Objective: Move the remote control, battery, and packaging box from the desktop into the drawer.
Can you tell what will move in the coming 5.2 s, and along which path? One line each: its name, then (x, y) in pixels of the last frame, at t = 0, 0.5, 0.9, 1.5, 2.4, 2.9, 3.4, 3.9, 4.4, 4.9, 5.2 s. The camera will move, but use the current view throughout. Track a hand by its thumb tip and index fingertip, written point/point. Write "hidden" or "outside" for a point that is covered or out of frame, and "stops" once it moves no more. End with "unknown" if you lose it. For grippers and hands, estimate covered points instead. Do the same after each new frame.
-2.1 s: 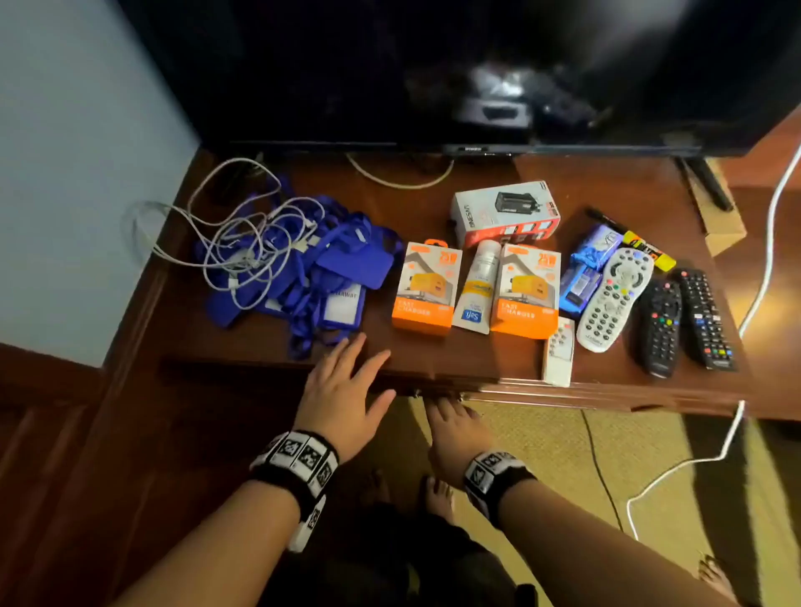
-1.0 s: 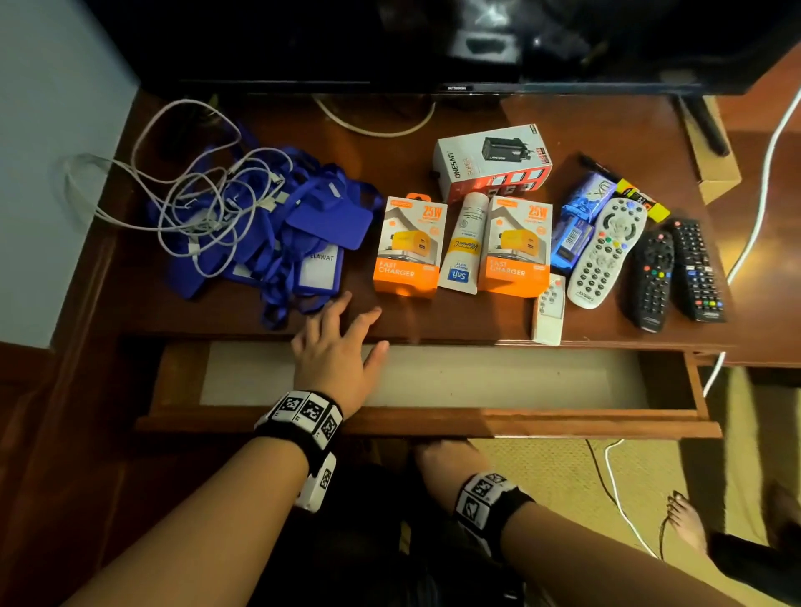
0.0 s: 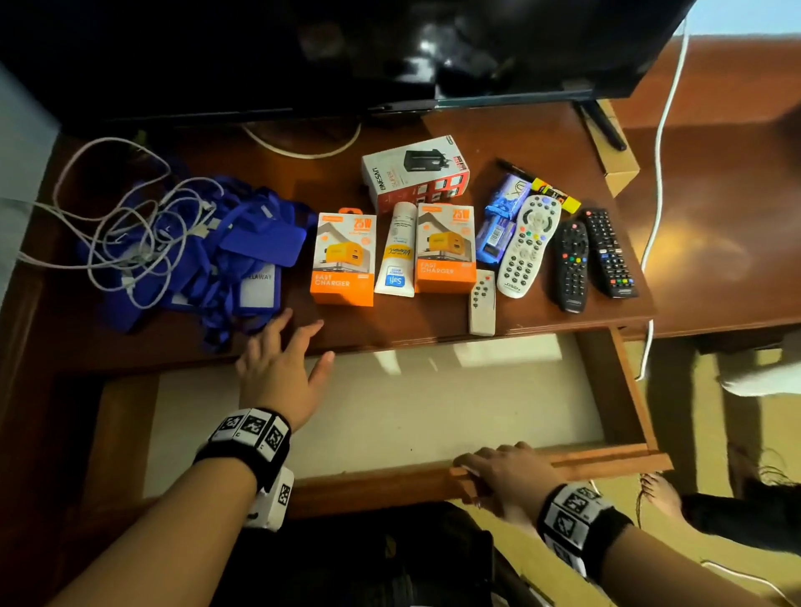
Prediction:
wooden drawer: (376, 423) (375, 440) stops
rectangular black remote: (608, 253) (608, 253) (605, 246) (694, 348) (628, 431) outside stops
small white remote: (482, 303) (482, 303) (482, 303) (482, 303) (497, 409) (541, 410) (552, 421) (574, 431) stops
rounded black remote: (572, 265) (572, 265) (572, 265) (572, 265) (572, 265) (572, 265) (575, 264) (580, 268) (598, 399) (554, 411) (540, 409)
large white remote: (529, 245) (529, 245) (529, 245) (529, 245) (529, 245) (529, 245) (529, 245) (529, 245) (537, 238) (534, 286) (530, 361)
left hand: (328, 355)/(316, 324) (327, 357)/(316, 326) (333, 358)/(317, 326) (504, 336)/(473, 317) (499, 427)/(470, 420) (537, 438)/(520, 426) (551, 445)/(536, 436) (542, 348)/(527, 353) (542, 278)/(511, 245) (549, 324)/(500, 299) (551, 406)/(508, 386)
right hand: (470, 494)/(452, 459) (496, 447)/(491, 426) (597, 261)/(625, 238) (643, 371)/(660, 354) (578, 432)/(584, 423) (625, 306)/(643, 325) (565, 282)/(602, 266) (562, 290)/(589, 281) (589, 435)/(605, 421) (545, 434)/(558, 428) (521, 431)/(533, 423)

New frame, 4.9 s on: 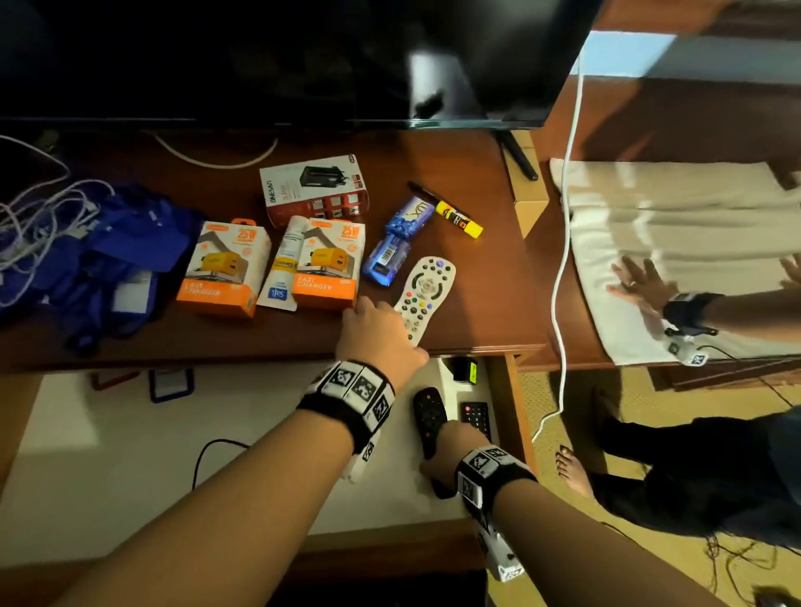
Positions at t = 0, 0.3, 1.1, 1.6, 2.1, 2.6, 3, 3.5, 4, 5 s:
small white remote: (423, 459) (423, 459) (423, 459) (423, 459) (423, 459) (418, 468) (421, 493) (422, 485) stops
rounded black remote: (434, 438) (417, 435) (438, 449) (442, 464) stops
large white remote: (417, 307) (390, 383) (376, 429) (381, 444) (390, 459) (394, 458) (396, 458) (391, 454) stops
yellow and black glue tube: (449, 213) (449, 213) (449, 213) (449, 213) (449, 213) (449, 213) (449, 213) (449, 213) (442, 204) (441, 391)
left hand: (423, 346)/(382, 318) (397, 431)/(364, 408) (380, 478)/(357, 455) (386, 428)/(376, 370) (395, 451)/(399, 389) (397, 451)/(396, 386) (387, 445)/(395, 387) (391, 327)/(378, 322) (405, 267)/(377, 218) (405, 255)/(385, 240)
right hand: (427, 463)/(442, 457) (400, 457)/(418, 450) (411, 405)/(444, 377) (437, 445)/(433, 408) (453, 441)/(458, 404) (412, 457)/(421, 421) (421, 466)/(423, 439) (450, 231)/(460, 196) (450, 214)/(454, 208) (438, 398)/(449, 408)

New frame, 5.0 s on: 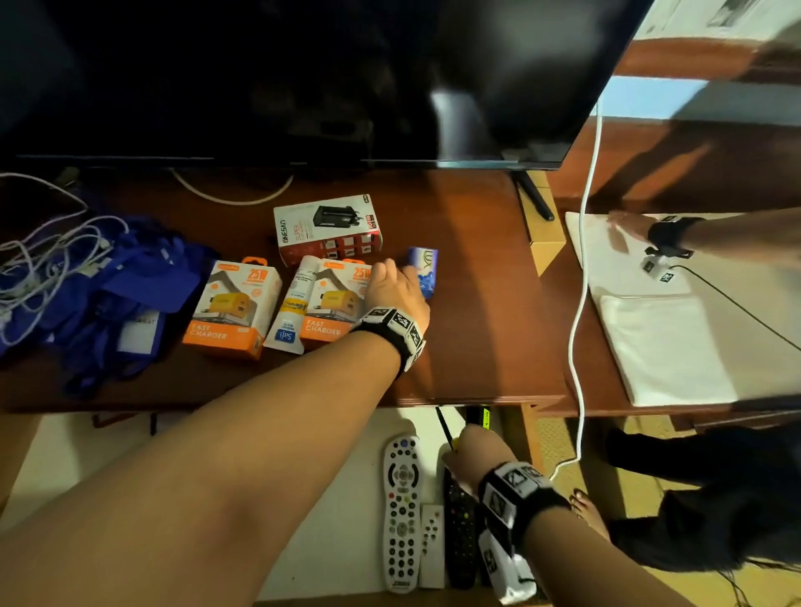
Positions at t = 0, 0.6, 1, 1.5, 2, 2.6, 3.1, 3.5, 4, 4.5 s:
yellow and black glue tube: (453, 441) (448, 431) (445, 424) stops
blue wrapped soap bar: hidden (414, 374) (348, 527) (362, 536) (372, 540) (372, 560) stops
blue Lux soap bar: (423, 269) (423, 269) (423, 269) (410, 267) (416, 334) (348, 473) (354, 484) (360, 492) (350, 500) (350, 500)
white Safi tube: (294, 305) (294, 305) (294, 305) (294, 305) (294, 305) (294, 305) (294, 305) (295, 302) (272, 363) (265, 389)
left hand: (417, 298)/(398, 281) (434, 365)/(393, 375) (379, 471)/(342, 481) (386, 488)/(352, 484) (362, 531)/(368, 502) (270, 470)/(275, 465) (247, 339)/(223, 292) (291, 364)/(298, 298) (292, 414)/(282, 380) (276, 431)/(271, 389)
right hand: (450, 450)/(461, 462) (450, 417)/(445, 409) (441, 444)/(454, 445) (392, 275)/(416, 246) (396, 342)/(410, 309) (337, 500)/(347, 455) (349, 498)/(358, 465) (357, 478)/(360, 459) (296, 303)/(345, 271) (310, 319)/(356, 284)

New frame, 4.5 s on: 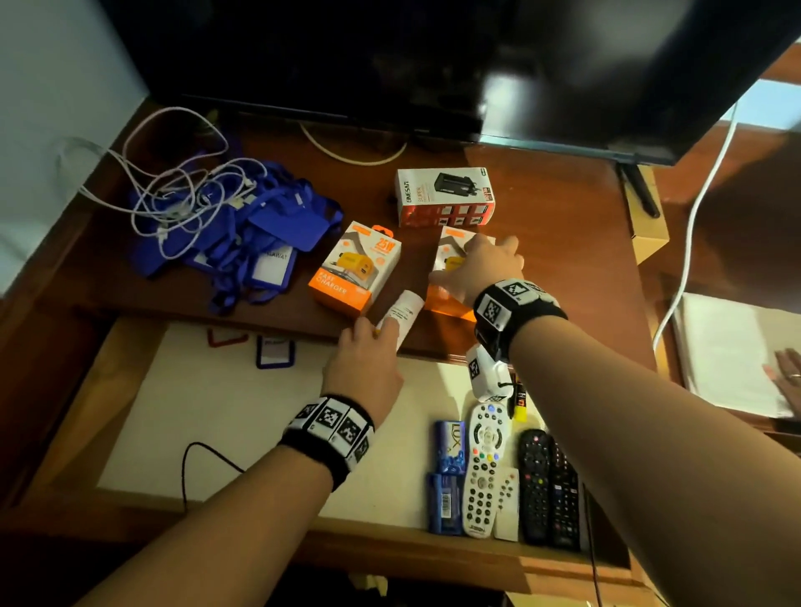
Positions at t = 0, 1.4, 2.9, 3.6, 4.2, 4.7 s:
white Safi tube: (393, 328) (423, 474) (413, 485) stops
orange and white charger box: (457, 272) (461, 272) (379, 409) (378, 474) (377, 464) (377, 464)
orange and white charger box: (355, 268) (355, 268) (362, 265) (319, 409) (328, 461) (336, 471)
white and red charger box: (446, 196) (446, 196) (446, 196) (446, 196) (438, 196) (436, 256)
left hand: (392, 369)/(390, 331) (424, 472)/(419, 416) (386, 298)/(341, 240) (349, 456)/(332, 350) (348, 494)/(332, 398) (345, 483)/(342, 408)
right hand: (431, 273)/(472, 249) (432, 278)/(472, 251) (360, 463)/(368, 360) (356, 475)/(373, 427) (438, 229)/(439, 160) (422, 294)/(425, 253)

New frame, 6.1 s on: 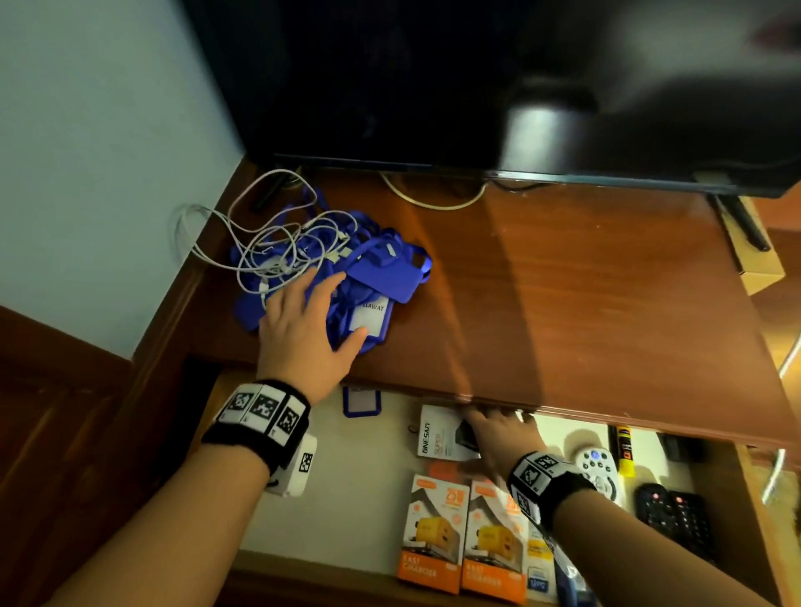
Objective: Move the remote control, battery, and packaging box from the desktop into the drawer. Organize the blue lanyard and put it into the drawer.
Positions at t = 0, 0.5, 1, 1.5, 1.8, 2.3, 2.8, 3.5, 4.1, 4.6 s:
blue lanyard with badge holder: (386, 275) (386, 275) (386, 275) (386, 275) (386, 275) (374, 265) (337, 36) outside outside (327, 321)
left hand: (362, 332)/(336, 275) (377, 326)/(368, 274) (377, 325)/(369, 278) (382, 299)/(373, 269) (376, 311)/(379, 286) (336, 331)/(337, 280) (360, 216)/(350, 199) (356, 79)/outside (425, 171)/(407, 189) (343, 145)/(311, 179)
right hand: (458, 467)/(462, 405) (462, 444)/(455, 410) (461, 455)/(448, 411) (454, 385)/(449, 385) (421, 335)/(414, 279) (388, 282)/(395, 268) (398, 33)/(394, 61) outside (669, 2)/(663, 19) (364, 326)/(379, 316)

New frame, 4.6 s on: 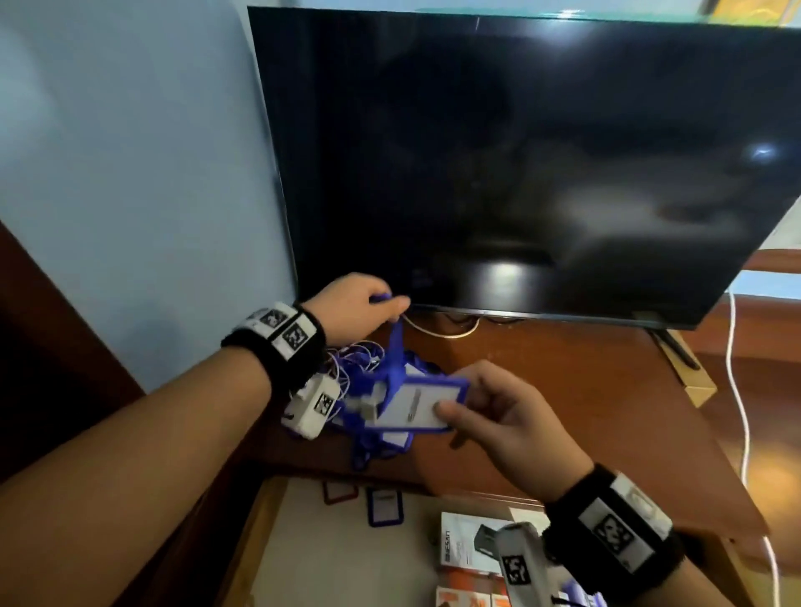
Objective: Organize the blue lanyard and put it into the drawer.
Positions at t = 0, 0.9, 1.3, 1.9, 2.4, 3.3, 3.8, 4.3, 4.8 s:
blue lanyard with badge holder: (419, 404) (453, 388) (405, 489) (406, 441) (391, 576) outside outside stops
blue lanyard with badge holder: (419, 382) (419, 382) (419, 382) (419, 382) (419, 382) (419, 382) (412, 373) (440, 416) (459, 375)
left hand: (408, 306)/(385, 323) (401, 416)/(382, 440) (406, 438)/(381, 443) (385, 433)/(404, 412) (389, 567)/(388, 556) outside/(392, 596) (379, 535)/(374, 488) (384, 523)/(384, 491) (377, 524)/(372, 489)
right hand: (442, 406)/(448, 402) (465, 394)/(476, 399) (424, 485)/(440, 487) (420, 464)/(430, 459) (432, 551)/(437, 544) (425, 437)/(423, 432) (434, 409)/(414, 377) (438, 446)/(459, 412) (469, 400)/(466, 403)

